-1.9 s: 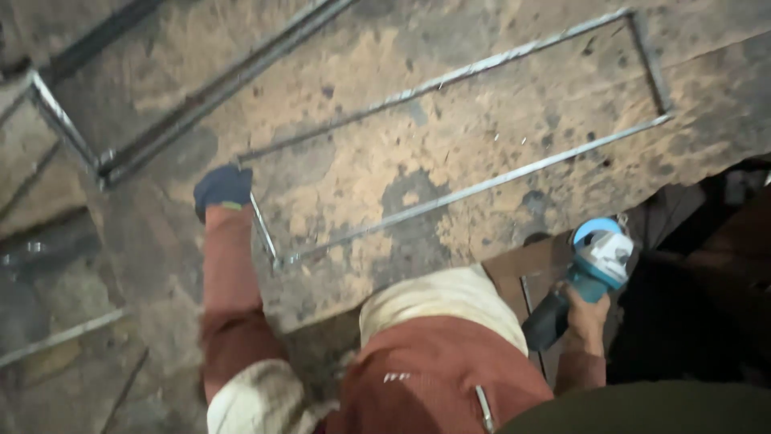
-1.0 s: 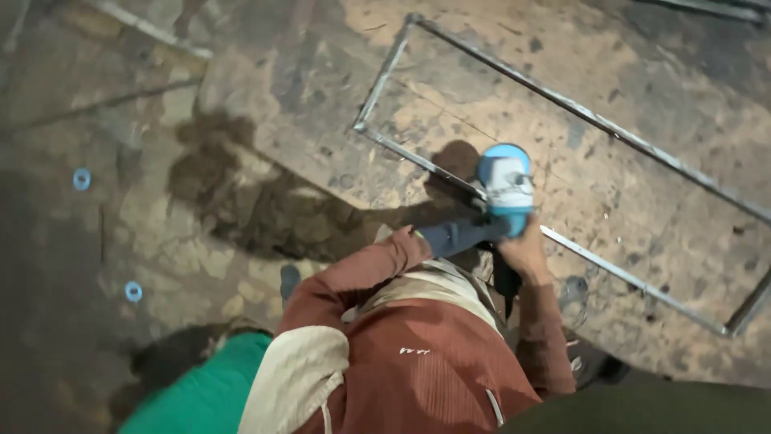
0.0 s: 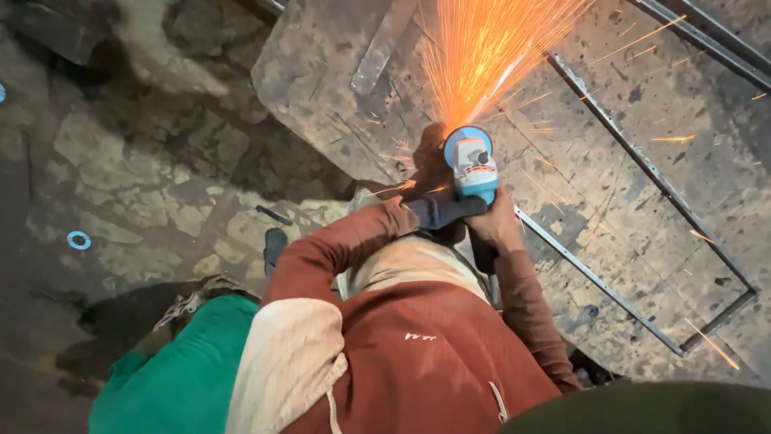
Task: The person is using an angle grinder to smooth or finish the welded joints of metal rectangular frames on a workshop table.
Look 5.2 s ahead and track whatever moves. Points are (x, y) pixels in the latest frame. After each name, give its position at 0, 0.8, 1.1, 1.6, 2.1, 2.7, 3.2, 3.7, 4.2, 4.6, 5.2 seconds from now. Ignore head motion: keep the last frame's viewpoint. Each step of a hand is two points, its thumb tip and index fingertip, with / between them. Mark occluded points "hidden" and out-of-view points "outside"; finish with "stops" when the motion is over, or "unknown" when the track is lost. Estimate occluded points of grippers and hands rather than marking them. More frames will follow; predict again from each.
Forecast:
blue angle grinder: (477, 178) (470, 175) (478, 173) (486, 172) (481, 170) (478, 163) (473, 167) (474, 161) (470, 159) (476, 157) (474, 191)
left hand: (481, 207)/(487, 195) (475, 208)/(483, 192) (483, 206)/(488, 200) (492, 205)/(500, 195) (483, 202)/(491, 193) (486, 195)/(495, 177) (477, 199)/(485, 186) (478, 195)/(486, 181) (477, 193)/(486, 172) (483, 188)/(489, 171) (480, 215)/(469, 163)
right hand: (456, 209)/(478, 175) (455, 209)/(472, 173) (458, 202)/(475, 171) (460, 203)/(482, 173) (457, 199)/(486, 169) (462, 195)/(480, 170) (458, 196)/(478, 171) (457, 192)/(477, 161) (458, 189)/(481, 159) (464, 191)/(485, 162) (461, 227)/(480, 193)

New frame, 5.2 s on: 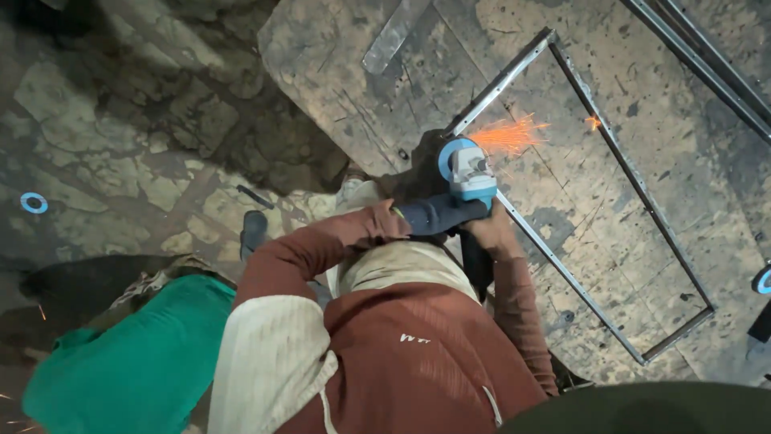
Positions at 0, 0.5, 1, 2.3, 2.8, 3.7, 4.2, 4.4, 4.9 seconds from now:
blue angle grinder: (473, 186) (468, 179) (469, 180) (476, 182) (471, 177) (501, 192) (561, 95) (561, 81) (562, 76)
left hand: (481, 209)/(475, 156) (476, 208)/(479, 204) (469, 190)/(480, 173) (487, 203)/(491, 210) (478, 203)/(488, 191) (503, 213)/(508, 206) (563, 104)/(578, 94) (562, 93)/(579, 77) (563, 90)/(549, 116)
right hand: (455, 222)/(477, 191) (448, 215)/(454, 191) (454, 221)/(461, 188) (461, 214)/(464, 194) (452, 212)/(455, 192) (477, 219)/(489, 199) (537, 114)/(546, 98) (536, 99)/(548, 86) (539, 91)/(544, 80)

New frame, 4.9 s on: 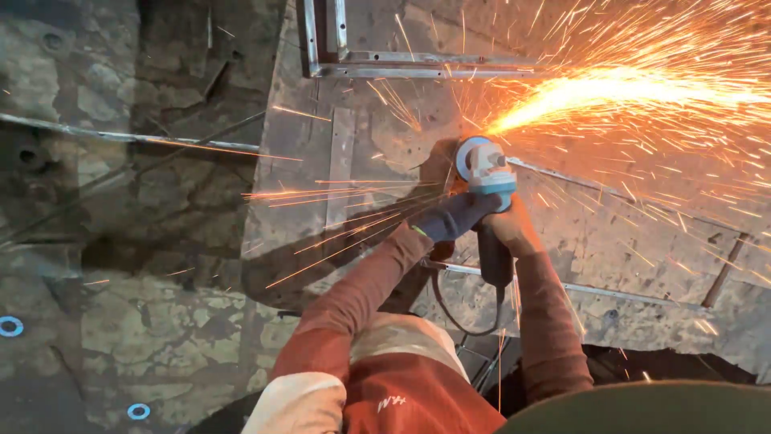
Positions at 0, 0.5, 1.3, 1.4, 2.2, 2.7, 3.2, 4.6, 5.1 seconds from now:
left hand: (498, 200)/(499, 209) (493, 202)/(500, 192) (495, 198)/(499, 200) (497, 205)/(501, 202) (494, 199)/(501, 195) (499, 200)/(500, 212) (494, 200)/(501, 199) (495, 181)/(503, 171) (506, 200)/(511, 168)

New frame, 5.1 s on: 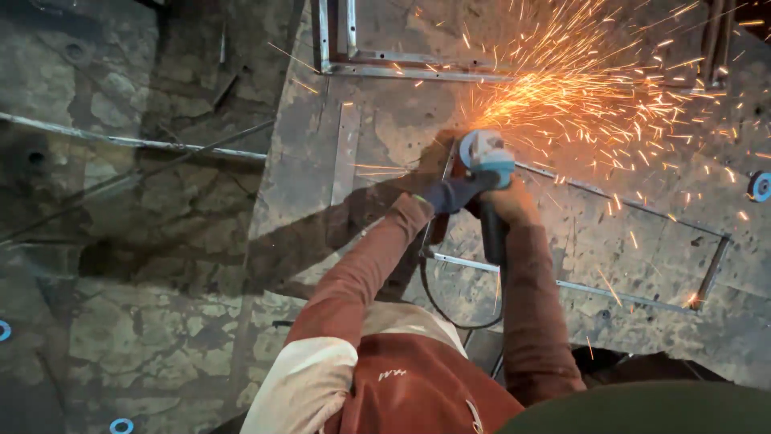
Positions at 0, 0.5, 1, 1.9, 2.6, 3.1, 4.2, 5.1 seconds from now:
blue angle grinder: (492, 170) (488, 173) (483, 193) (481, 221) (476, 305) (511, 317) (532, 297) (466, 274)
left hand: (499, 184)/(503, 156) (492, 181)/(497, 164) (492, 202)/(494, 169) (487, 229)/(493, 199) (477, 325)/(470, 315) (498, 332)/(491, 327) (539, 317)/(540, 300) (466, 292)/(468, 280)
right hand: (475, 195)/(476, 179) (471, 201)/(471, 185) (474, 216)/(476, 189) (470, 240)/(474, 223) (463, 332)/(471, 311) (511, 355)/(524, 328) (518, 318)/(539, 299) (473, 309)/(487, 278)

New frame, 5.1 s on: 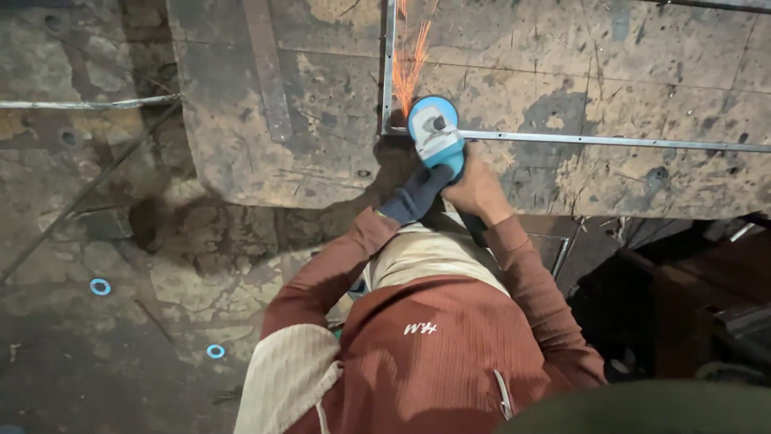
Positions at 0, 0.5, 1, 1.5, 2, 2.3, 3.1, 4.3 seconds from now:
blue angle grinder: (441, 147) (572, 158) (608, 158) (668, 166) (697, 165) (725, 161) (768, 165) outside
left hand: (449, 171)/(454, 159) (576, 180)/(565, 187) (607, 181)/(594, 184) (671, 183)/(652, 184) (699, 183)/(678, 182) (724, 184)/(700, 183) outside outside
right hand: (446, 184)/(462, 144) (546, 182)/(566, 163) (590, 182)/(612, 165) (647, 185)/(669, 171) (678, 188)/(703, 166) (711, 184)/(726, 171) (742, 190)/(764, 176) outside

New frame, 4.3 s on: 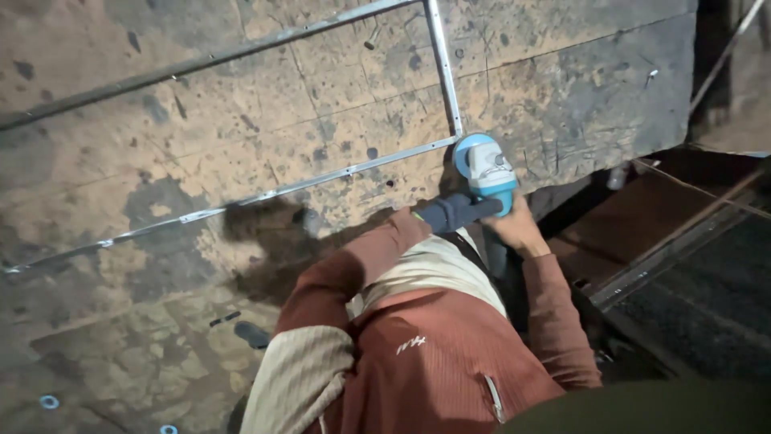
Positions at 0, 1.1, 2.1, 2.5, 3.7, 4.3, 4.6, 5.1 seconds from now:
blue angle grinder: (490, 181) (487, 178) (491, 171) (493, 177) (485, 171) (491, 170) (488, 173) (472, 167)
left hand: (502, 202)/(502, 160) (497, 209)/(499, 206) (496, 200)/(503, 174) (494, 202)/(481, 146) (491, 197)/(503, 193) (496, 186)/(507, 164) (492, 201)/(505, 180) (478, 184)/(469, 136)
right hand: (481, 215)/(495, 190) (472, 212)/(482, 187) (474, 212)/(481, 189) (482, 218)/(495, 192) (468, 206)/(473, 185) (478, 202)/(483, 182) (469, 207)/(484, 172) (465, 201)/(469, 182)

